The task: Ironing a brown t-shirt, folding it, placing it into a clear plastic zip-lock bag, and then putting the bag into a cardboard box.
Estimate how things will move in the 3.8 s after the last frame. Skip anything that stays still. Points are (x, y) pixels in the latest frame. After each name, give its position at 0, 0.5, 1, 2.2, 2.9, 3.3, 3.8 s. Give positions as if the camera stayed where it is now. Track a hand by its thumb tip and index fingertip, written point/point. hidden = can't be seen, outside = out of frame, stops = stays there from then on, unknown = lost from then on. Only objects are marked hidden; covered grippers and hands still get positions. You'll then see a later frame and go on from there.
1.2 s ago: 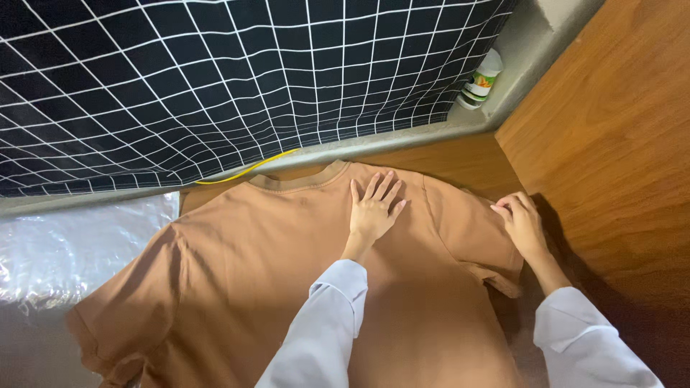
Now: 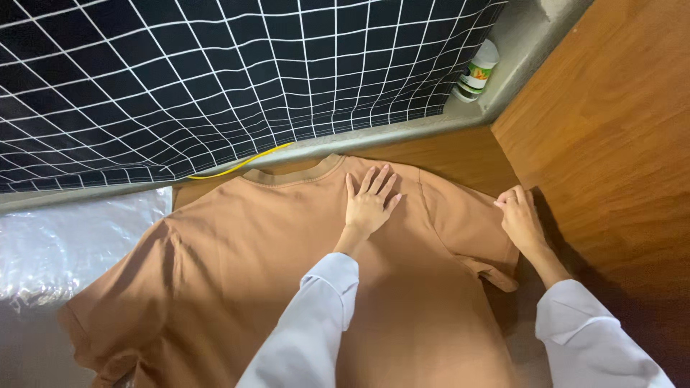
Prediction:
brown t-shirt: (291, 282) (290, 279) (293, 269) (304, 264) (294, 275) stops
left hand: (400, 197)/(395, 177) (460, 214)/(461, 202) (461, 195)/(463, 192) (432, 186)/(426, 170) (434, 195)/(424, 169) (430, 190)/(420, 168) (431, 190)/(420, 167)
right hand: (496, 205)/(501, 207) (518, 194)/(519, 191) (494, 203)/(502, 204) (436, 203)/(448, 180) (502, 239)/(523, 248) (517, 241)/(543, 237) (482, 218)/(503, 202)

